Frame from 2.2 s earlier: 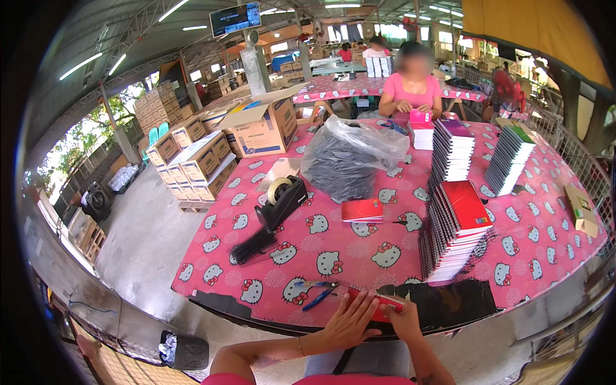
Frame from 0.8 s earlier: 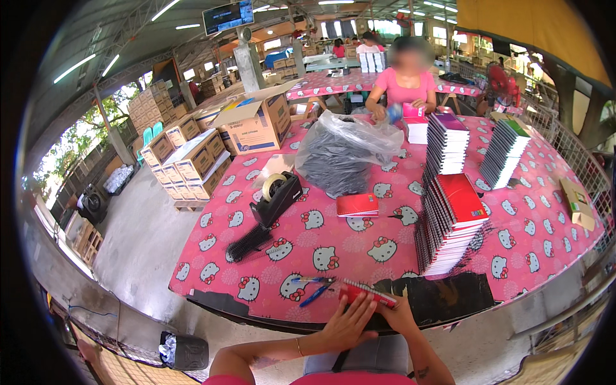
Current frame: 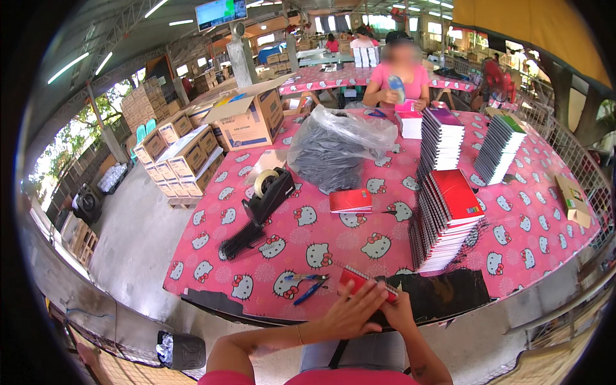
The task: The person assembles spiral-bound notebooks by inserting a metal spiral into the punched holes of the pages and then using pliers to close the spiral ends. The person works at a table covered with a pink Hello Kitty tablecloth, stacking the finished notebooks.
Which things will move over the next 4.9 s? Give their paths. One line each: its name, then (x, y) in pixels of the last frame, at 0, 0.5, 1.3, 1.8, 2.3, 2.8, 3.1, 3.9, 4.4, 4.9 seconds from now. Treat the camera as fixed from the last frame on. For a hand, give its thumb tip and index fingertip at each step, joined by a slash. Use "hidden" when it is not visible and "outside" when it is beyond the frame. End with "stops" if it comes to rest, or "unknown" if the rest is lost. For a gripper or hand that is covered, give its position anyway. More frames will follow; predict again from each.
red spiral notebook: (367, 288) (395, 298) (406, 301) (387, 302) (381, 310) (372, 307) (372, 311) (374, 303) stops
left hand: (385, 328)/(387, 291) (389, 304)/(395, 294) (399, 299)/(401, 288) (381, 298)/(387, 288) (384, 311)/(387, 300) (380, 306)/(379, 292) (379, 308)/(379, 295) (381, 294)/(382, 288) (381, 300)/(388, 290) (380, 301)/(383, 293)
right hand: (376, 298)/(374, 290) (383, 305)/(389, 291) (394, 298)/(399, 291) (389, 296)/(393, 289) (393, 292)/(397, 288) (390, 292)/(397, 288) (389, 295)/(396, 292) (393, 294)/(394, 286) (396, 298)/(392, 295) (396, 302)/(392, 297)

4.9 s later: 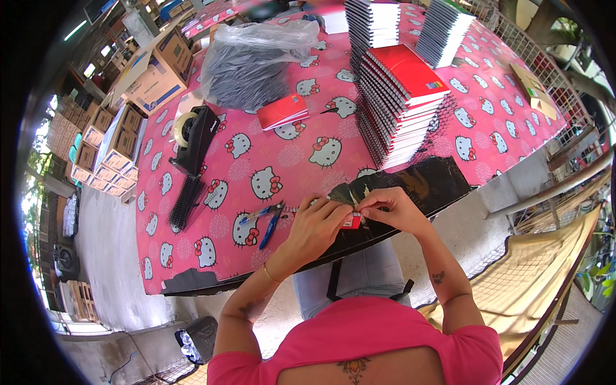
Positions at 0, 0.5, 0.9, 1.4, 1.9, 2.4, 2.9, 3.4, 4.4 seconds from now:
red spiral notebook: (341, 220) (339, 221) (379, 168) (414, 66) (404, 63) (406, 68) stops
small pile of unbound red notebooks: (283, 112) (283, 112) (283, 112) (283, 112) (283, 112) (283, 112) (298, 112) (313, 152) (309, 164)
left hand: (348, 218)/(348, 209) (345, 219)/(345, 209) (375, 172)/(382, 144) (401, 50)/(400, 42) (380, 35)/(377, 29) (379, 53)/(359, 57) (295, 102)/(289, 103) (311, 145)/(304, 135) (272, 212)/(261, 192)
right hand: (366, 213)/(359, 209) (358, 216)/(361, 211) (376, 199)/(389, 147) (445, 60)/(448, 45) (388, 80)/(391, 69) (435, 47)/(407, 44) (512, 166)/(495, 133) (349, 201)/(347, 183) (346, 188)/(332, 179)

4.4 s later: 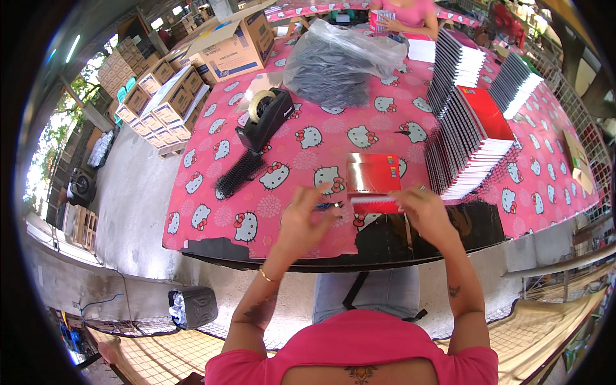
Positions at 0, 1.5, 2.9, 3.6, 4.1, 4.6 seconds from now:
red spiral notebook: (375, 204) (376, 219) (380, 221) stops
left hand: (333, 208)/(329, 186) (351, 219)/(349, 212) (353, 223)/(349, 217) stops
right hand: (403, 206)/(395, 195) (383, 227)/(386, 210) (363, 9)/(361, 5) (363, 13)/(361, 7) (366, 17)/(364, 10) (419, 134)/(415, 113)

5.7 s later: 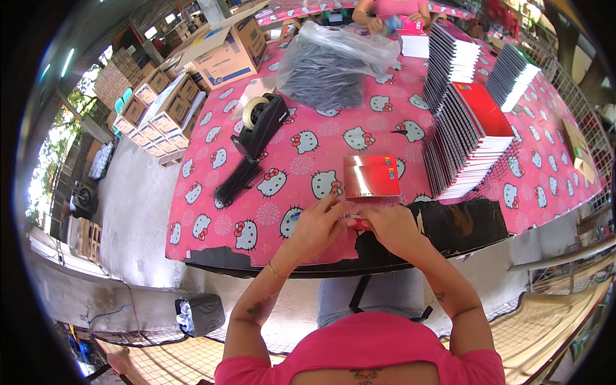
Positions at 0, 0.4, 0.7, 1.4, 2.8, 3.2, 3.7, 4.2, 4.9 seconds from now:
left hand: (353, 222)/(350, 208) (352, 223)/(348, 211) (348, 226)/(347, 215) (347, 220)/(347, 200) (376, 243)/(359, 202) (383, 239)/(364, 195) (392, 234)/(376, 188) (383, 235)/(382, 203) (386, 223)/(384, 214)
right hand: (368, 223)/(367, 218) (374, 229)/(371, 211) (391, 235)/(387, 211) (383, 229)/(377, 216) (384, 225)/(379, 211) (375, 228)/(370, 214) (377, 227)/(370, 211) (380, 229)/(375, 217) (388, 230)/(387, 211)

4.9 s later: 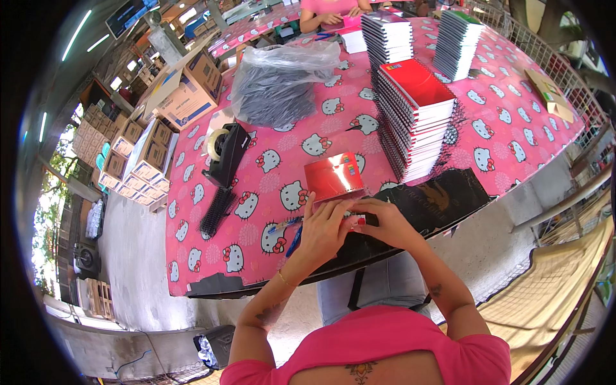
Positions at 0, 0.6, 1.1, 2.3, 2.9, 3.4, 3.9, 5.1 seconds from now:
red spiral notebook: (345, 222) (345, 222) (345, 226) (425, 83) (420, 82) stops
black spiral coil: hidden hidden hidden hidden hidden hidden (257, 197) (308, 210)
left hand: (354, 218)/(350, 209) (355, 221)/(351, 211) (353, 226)/(353, 213) (386, 101)/(399, 86) (324, 200)/(326, 184) (252, 187)/(242, 173) (258, 204)/(252, 195) (314, 210)/(311, 205)
right hand: (358, 224)/(354, 206) (368, 215)/(368, 213) (370, 225)/(370, 220) outside (399, 296)/(403, 281) (372, 209)/(374, 196) (361, 213)/(358, 204) (361, 212)/(356, 203)

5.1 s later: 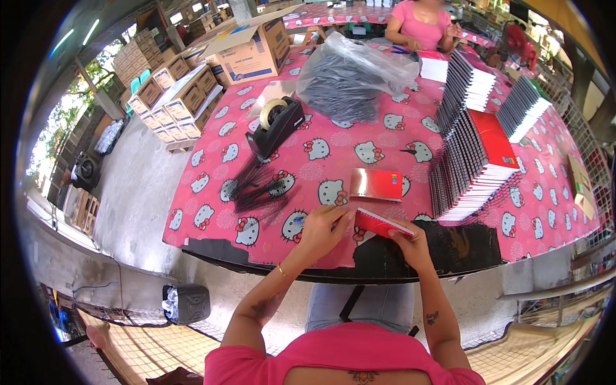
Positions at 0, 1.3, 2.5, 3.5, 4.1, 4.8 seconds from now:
red spiral notebook: (384, 225) (384, 235) (391, 236) (380, 242) (382, 237) (383, 243)
black spiral coil: (344, 214) (357, 211) (357, 207) (356, 223) (371, 222) (378, 235)
left hand: (349, 216)/(347, 209) (359, 224)/(367, 211) (377, 256)/(372, 214) unknown
right hand: (390, 233)/(388, 222) (394, 239)/(391, 224) (392, 239)/(390, 224) (389, 246)/(389, 235) (382, 240)/(379, 230) (382, 247)/(380, 234)

